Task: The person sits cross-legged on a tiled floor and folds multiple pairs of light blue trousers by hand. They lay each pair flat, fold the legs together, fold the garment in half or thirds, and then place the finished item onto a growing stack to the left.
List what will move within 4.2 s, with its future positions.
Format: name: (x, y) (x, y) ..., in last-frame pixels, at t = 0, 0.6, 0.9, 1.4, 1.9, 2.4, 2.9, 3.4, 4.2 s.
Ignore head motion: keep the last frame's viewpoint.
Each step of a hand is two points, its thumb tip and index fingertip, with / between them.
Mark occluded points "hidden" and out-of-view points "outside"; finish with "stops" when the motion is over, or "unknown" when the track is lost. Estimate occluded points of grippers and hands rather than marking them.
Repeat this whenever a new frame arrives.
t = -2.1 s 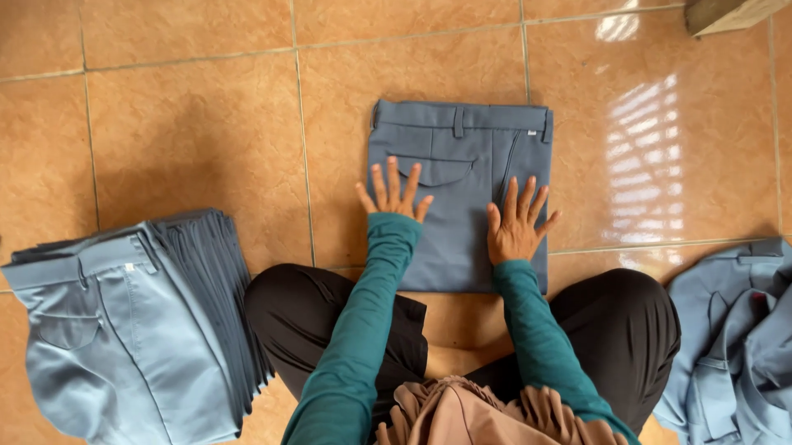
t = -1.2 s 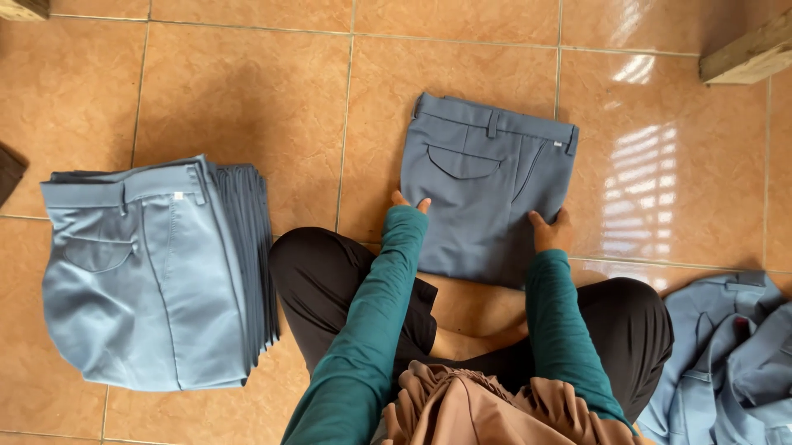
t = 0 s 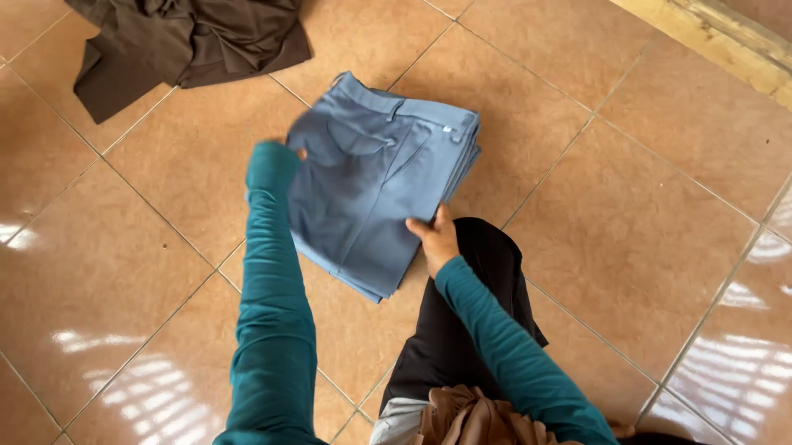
light blue trousers: (377, 183) (368, 183) (360, 179) stops
left hand: (308, 150)/(288, 148) (343, 151)/(302, 122) (437, 177)/(416, 147) (441, 185)/(421, 156) (510, 206)/(502, 170) (544, 233)/(536, 197) (597, 275)/(592, 242) (685, 348)/(688, 314) outside
right hand: (403, 221)/(423, 196) (436, 217)/(450, 194) (457, 179)/(478, 146) (448, 189)/(472, 154) (517, 210)/(548, 181) (550, 235)/(582, 215) (601, 279)/(636, 266) (688, 352)/(730, 351) outside

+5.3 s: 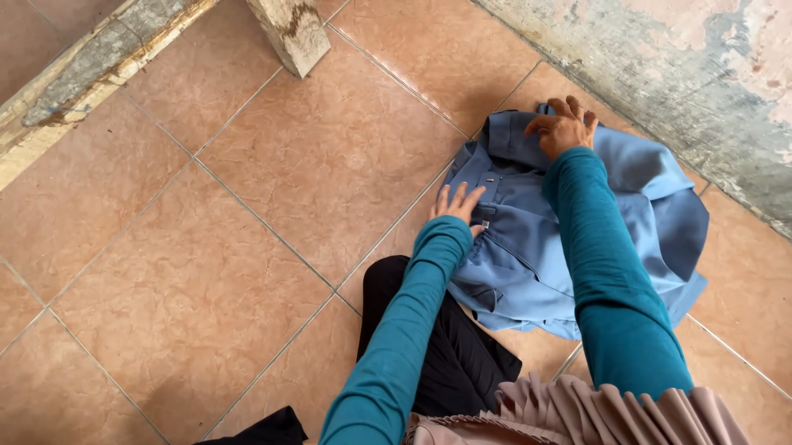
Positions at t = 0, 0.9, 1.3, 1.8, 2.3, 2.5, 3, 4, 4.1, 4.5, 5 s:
light blue trousers: (569, 222) (468, 192) (371, 159) (321, 229) (202, 303) (176, 316) (142, 355) (101, 380) (101, 375) (67, 398) (76, 405)
left hand: (480, 228)/(482, 189) (348, 127)/(348, 122) (213, 145)/(208, 120) (155, 363)/(155, 361) (206, 322)/(196, 313) (237, 320)/(217, 308) (171, 374)/(150, 363) (250, 300)/(232, 284) (240, 304)/(222, 287) (163, 365)/(144, 349) (230, 339)/(202, 328)
right hand: (539, 131)/(529, 134) (500, 185)/(517, 176) (465, 93)/(476, 89) (329, 272)/(333, 265) (261, 361)/(239, 361) (271, 353)/(250, 354) (270, 334)/(247, 329) (359, 218)/(357, 182) (349, 231)/(350, 203) (305, 272)/(294, 257) (312, 264)/(323, 243)

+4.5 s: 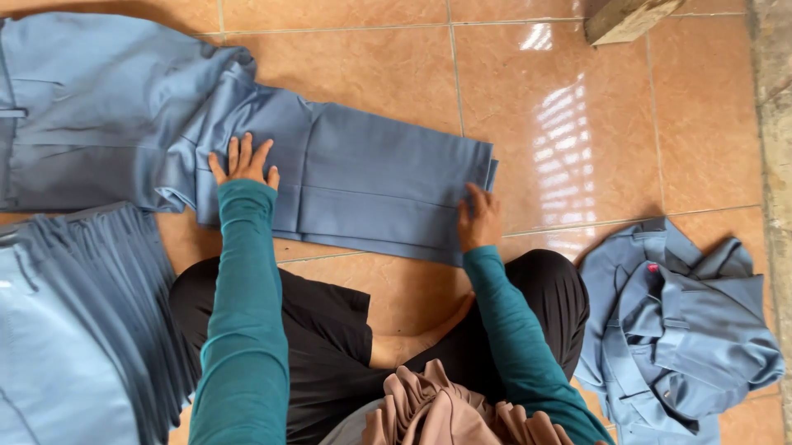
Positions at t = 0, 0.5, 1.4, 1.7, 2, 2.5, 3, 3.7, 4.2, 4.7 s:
light blue trousers: (241, 142) (241, 150) (258, 153) (269, 153) (258, 154) (252, 156) (271, 176) (259, 186) (276, 157) (293, 167)
left hand: (276, 171)/(269, 143) (348, 199)/(336, 170) (336, 230)/(339, 219) (324, 228)/(328, 221) (318, 235)/(322, 236) (321, 239)/(320, 219) (357, 261)/(358, 222) (434, 265)/(426, 249) (310, 196)/(288, 207) (295, 223)/(280, 203)
right hand: (462, 202)/(468, 183) (465, 199)/(487, 190) (481, 206)/(497, 188) (485, 217)/(500, 202) (485, 215)/(502, 200) (467, 232)/(488, 218) (542, 266)/(542, 240) (370, 218)/(387, 203) (436, 213)/(461, 197) (449, 229)/(469, 211)

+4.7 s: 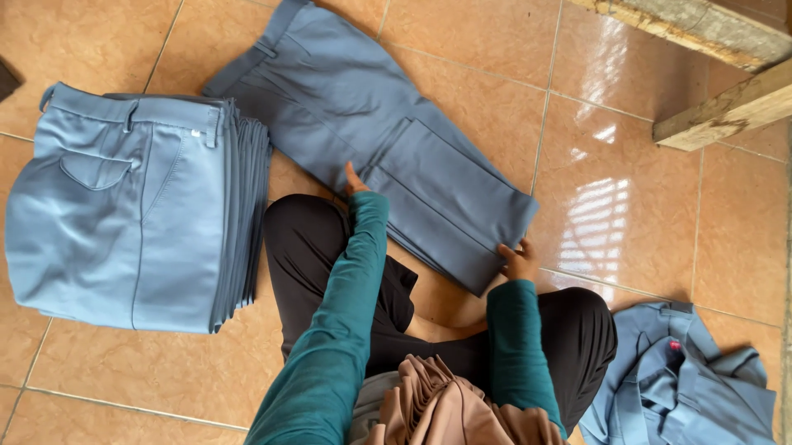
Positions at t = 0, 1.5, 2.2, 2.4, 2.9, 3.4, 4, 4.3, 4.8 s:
light blue trousers: (384, 148) (392, 139) (403, 152) (407, 151) (452, 168) (476, 194) (482, 194) (495, 191) (490, 190)
left hand: (363, 198)/(357, 176) (441, 216)/(440, 189) (443, 213)/(442, 186) (435, 204)/(428, 179) (458, 218)/(457, 203) (465, 259)/(463, 279) (479, 282)/(485, 280) (423, 192)/(410, 182) (406, 201)/(391, 180)
right hand: (498, 243)/(517, 236) (515, 188)/(532, 173) (536, 237)/(558, 228) (518, 248)/(538, 243) (601, 265)/(611, 248) (569, 158)/(596, 136) (488, 240)/(504, 218) (499, 240)/(514, 215) (499, 236)/(511, 212)

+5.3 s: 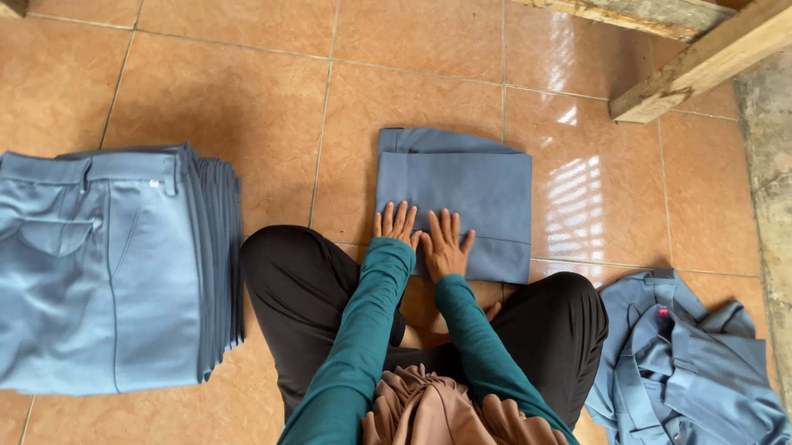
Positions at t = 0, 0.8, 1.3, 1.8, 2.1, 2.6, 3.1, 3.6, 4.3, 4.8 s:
light blue trousers: (454, 206) (451, 209) (454, 214) (391, 212) (445, 169) (449, 194) (443, 194) (446, 204) (442, 196) (452, 204)
left hand: (418, 234)/(415, 209) (410, 231)/(396, 205) (405, 237)/(378, 232) (410, 204)/(371, 202) (490, 163)/(468, 135) (370, 205)/(354, 198) (359, 198)/(353, 199) (374, 200)/(365, 193) (428, 231)/(421, 206) (392, 207)/(366, 186)
right hand: (427, 235)/(436, 212) (488, 234)/(502, 219) (452, 293)/(471, 245) (444, 274)/(445, 252) (459, 258)/(465, 239) (480, 248)/(499, 239) (482, 248)/(490, 247) (498, 246)/(502, 246) (455, 241)/(472, 222) (493, 235)/(519, 221)

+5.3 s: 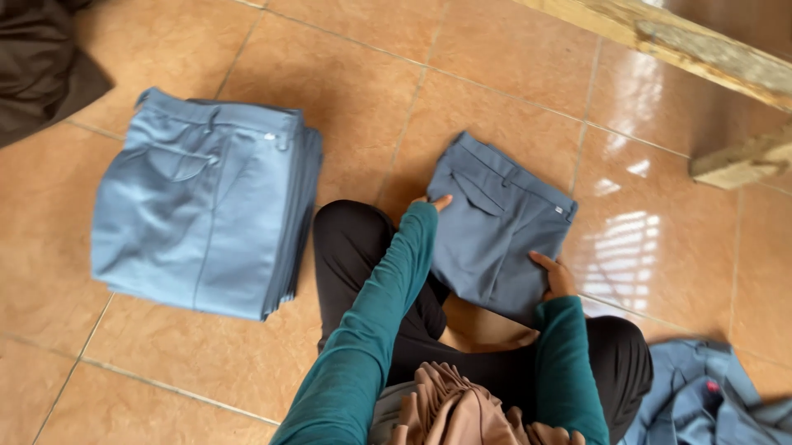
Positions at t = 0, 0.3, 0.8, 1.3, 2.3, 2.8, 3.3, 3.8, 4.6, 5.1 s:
light blue trousers: (501, 230) (467, 208) (199, 168) (236, 194) (221, 180) stops
light blue trousers: (705, 402) (705, 402) (705, 402) (705, 402) (705, 402) (705, 402) (705, 402) (705, 402) outside (710, 297)
left hand: (453, 195)/(428, 198) (410, 143)/(387, 141) (86, 154)/(81, 155) (157, 200)/(136, 197) (319, 169)/(287, 139) (444, 183)/(432, 149) (547, 230)/(550, 197) (671, 365)/(689, 337) (725, 305)/(728, 302) (490, 184)/(496, 181)
right hand: (528, 248)/(541, 242) (492, 206)/(514, 187) (252, 204)/(271, 156) (255, 240)/(274, 199) (336, 174)/(353, 142) (452, 183)/(475, 164) (567, 232)/(592, 222) (698, 382)/(717, 377) outside (645, 256)/(654, 245)

